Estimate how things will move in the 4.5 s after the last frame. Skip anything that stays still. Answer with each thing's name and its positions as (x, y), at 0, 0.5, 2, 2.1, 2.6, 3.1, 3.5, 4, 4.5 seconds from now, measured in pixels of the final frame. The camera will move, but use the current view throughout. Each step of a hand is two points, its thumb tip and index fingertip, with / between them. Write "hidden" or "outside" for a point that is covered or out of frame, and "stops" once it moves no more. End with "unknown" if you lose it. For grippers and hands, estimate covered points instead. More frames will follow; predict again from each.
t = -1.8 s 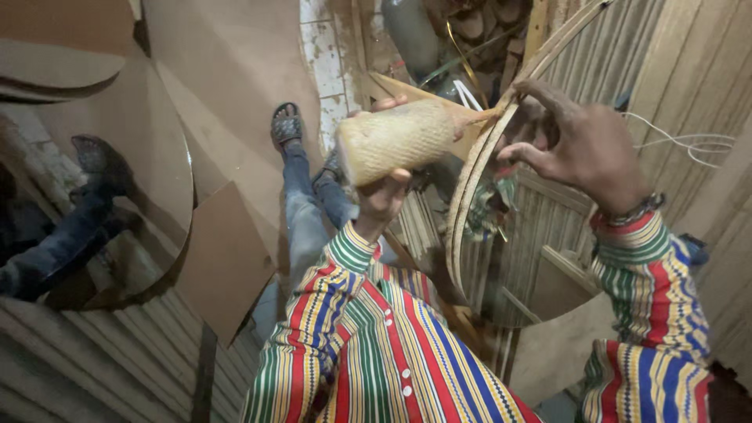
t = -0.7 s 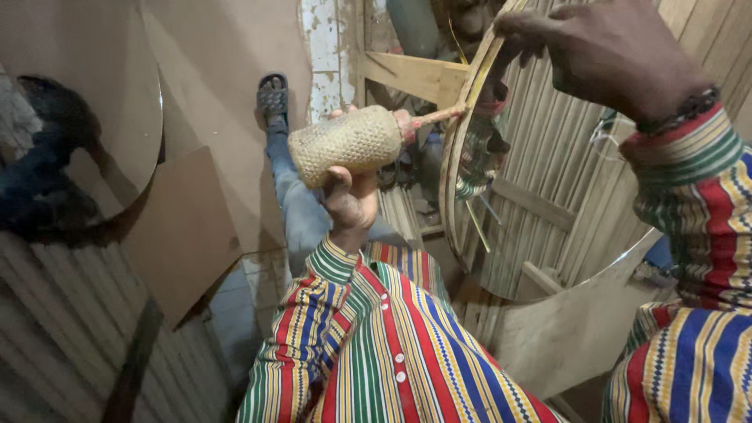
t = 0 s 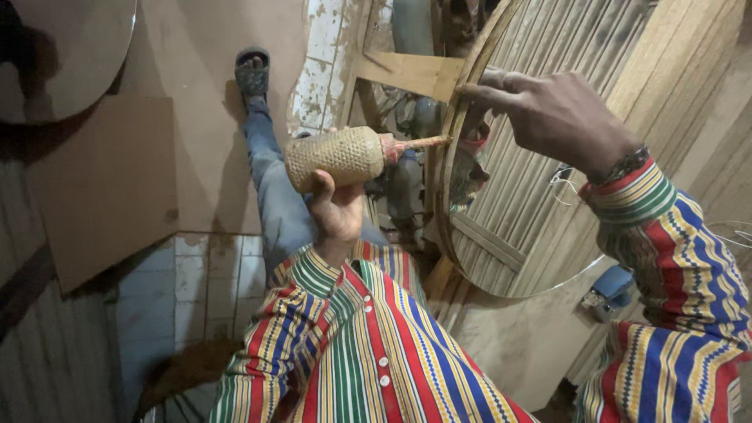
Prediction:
glue squeeze bottle with red nozzle: (341, 157) (310, 172) (290, 173) (290, 171) (273, 156) (274, 162) (274, 172) (258, 160) (246, 158)
left hand: (317, 176)/(327, 136) (279, 184)/(294, 161) (247, 170)/(296, 154) (244, 171)/(295, 152) (225, 157)/(271, 133) (223, 162)/(274, 137) (226, 176)/(268, 149) (206, 161)/(257, 134) (194, 162)/(241, 131)
right hand: (519, 98)/(458, 90) (490, 120)/(410, 126) (447, 139)/(384, 71) (445, 135)/(374, 62) (439, 94)/(377, 30) (427, 69)/(381, 19) (434, 89)/(375, 59) (442, 143)/(388, 142) (467, 94)/(375, 104)

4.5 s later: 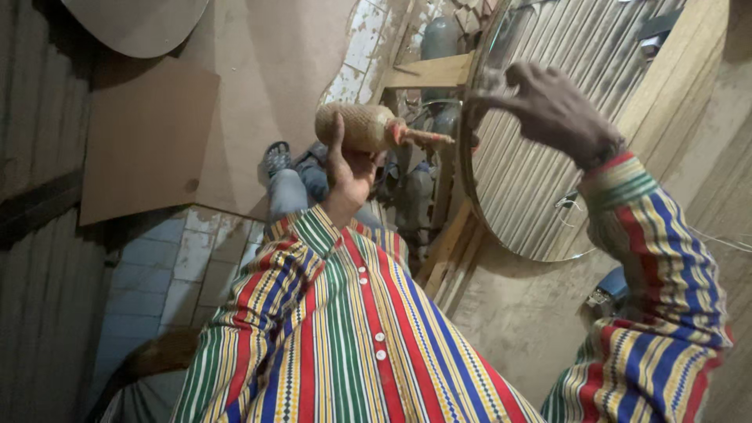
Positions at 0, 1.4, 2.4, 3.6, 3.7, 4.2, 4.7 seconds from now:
glue squeeze bottle with red nozzle: (361, 128) (414, 43) (430, 62) (355, 104) (351, 111) (338, 145) (341, 187)
left hand: (335, 121)/(356, 113) (413, 60)/(397, 25) (429, 72)/(422, 49) (347, 117)/(342, 92) (343, 122)/(338, 94) (330, 157)/(325, 130) (325, 196)/(333, 173)
right hand: (524, 94)/(465, 94) (530, 82)/(529, 35) (542, 101)/(526, 68) (513, 99)/(488, 77) (508, 104)/(480, 84) (463, 146)/(430, 121) (452, 185)/(420, 163)

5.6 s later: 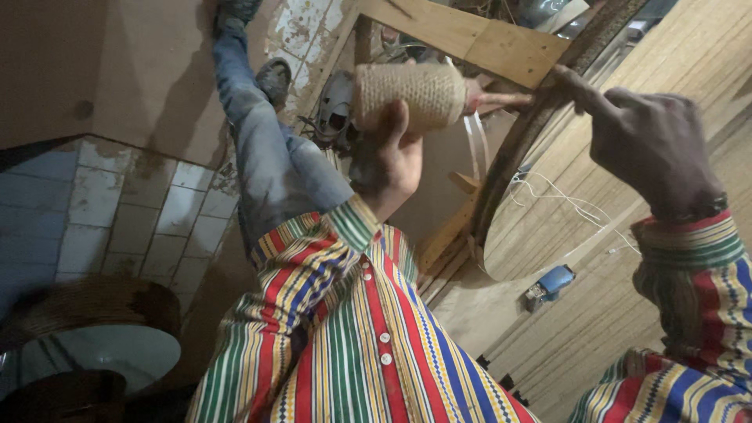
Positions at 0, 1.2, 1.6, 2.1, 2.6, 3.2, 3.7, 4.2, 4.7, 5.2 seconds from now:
glue squeeze bottle with red nozzle: (414, 98) (374, 153) (395, 166) (322, 174) (318, 197) (284, 182) (358, 158) (488, 291) (505, 366) (505, 366)
left hand: (392, 113)/(396, 84) (353, 135)/(368, 122) (372, 126)/(394, 121) (280, 112)/(306, 100) (275, 113)/(300, 99) (223, 95)/(254, 75) (302, 83)/(336, 104) (357, 201)/(392, 191) (342, 150)/(384, 163) (321, 131)/(384, 155)
right hand: (604, 105)/(563, 71) (557, 110)/(548, 72) (569, 100)/(558, 73) (482, 181)/(451, 172) (458, 141)/(450, 97) (446, 151)/(435, 122) (391, 238)/(448, 218) (431, 233)/(472, 280) (325, 268)/(339, 283) (308, 168)/(342, 229)

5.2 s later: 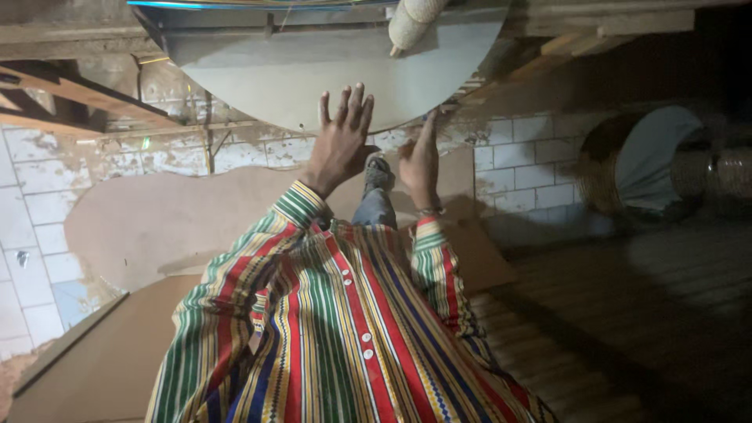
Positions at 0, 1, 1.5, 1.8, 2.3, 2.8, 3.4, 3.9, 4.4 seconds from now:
round mirror with wooden rim: (329, 24) (329, 24) outside outside outside outside outside outside outside
left hand: (378, 153)/(368, 98) (259, 85)/(239, 55) (237, 39)/(235, 38) (262, 79)/(273, 75) (264, 85)/(286, 73) (246, 62)/(272, 33) (256, 40)/(280, 32) (269, 3)/outside (287, 96)/(244, 93)
right hand: (406, 141)/(441, 101) (401, 162)/(402, 140) (402, 87)/(425, 81) (437, 87)/(450, 85) (541, 21)/(548, 6) outside/(540, 10) outside/(546, 4) outside/(546, 8) outside

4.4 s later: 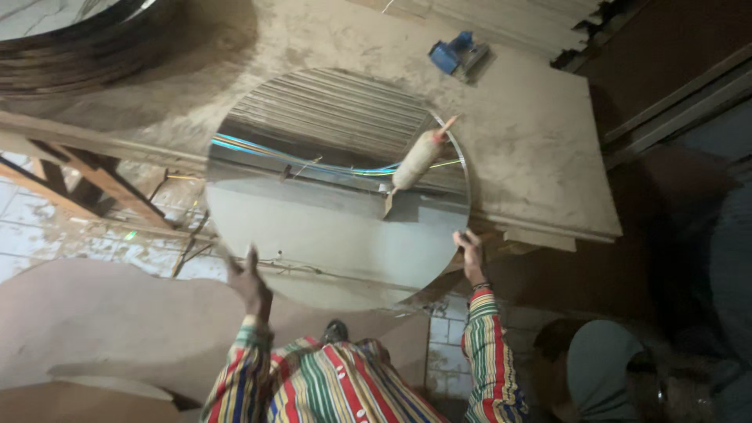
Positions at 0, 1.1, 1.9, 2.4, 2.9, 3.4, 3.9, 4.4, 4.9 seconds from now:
glue squeeze bottle with red nozzle: (425, 149) (425, 149) (431, 94) (299, 251) (163, 310) (135, 289) (201, 300) (257, 330) (317, 347)
round mirror with wooden rim: (338, 186) (342, 168) (332, 150) stops
left hand: (253, 247)/(224, 236) (278, 257)/(246, 257) (291, 251)/(266, 247) (343, 252)/(305, 258) (269, 265)/(220, 282) (261, 235)/(234, 239) (285, 272)/(259, 275) (317, 293)/(293, 291) (347, 306)/(325, 304)
right hand: (452, 224)/(452, 226) (453, 218)/(459, 217) (418, 124)/(447, 83) (342, 223)/(313, 193) (299, 211)/(279, 202) (293, 181)/(264, 163) (311, 182)/(272, 182) (331, 204)/(288, 206) (343, 232)/(304, 232)

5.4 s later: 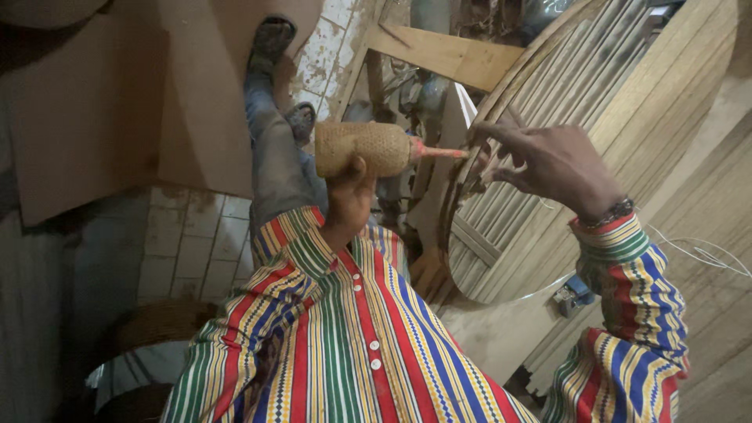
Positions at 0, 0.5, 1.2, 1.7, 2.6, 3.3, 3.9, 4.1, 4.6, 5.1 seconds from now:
glue squeeze bottle with red nozzle: (367, 150) (361, 164) (366, 102) (416, 36) outside (423, 13) (350, 85) (334, 110) (322, 150) (320, 176)
left hand: (357, 165)/(354, 138) (351, 163)/(350, 149) (370, 124)/(349, 76) (427, 71)/(406, 9) (538, 4)/outside (423, 26)/outside (344, 100)/(336, 60) (327, 125)/(319, 86) (312, 166)/(306, 134) (309, 191)/(305, 161)
right hand: (485, 180)/(476, 127) (473, 203)/(462, 154) (547, 100)/(529, 54) (503, 163)/(495, 122) (581, 90)/(607, 27) (527, 112)/(533, 39) (495, 122)/(473, 74) (482, 113)/(475, 73) (478, 143)/(438, 104) (463, 172)/(420, 145)

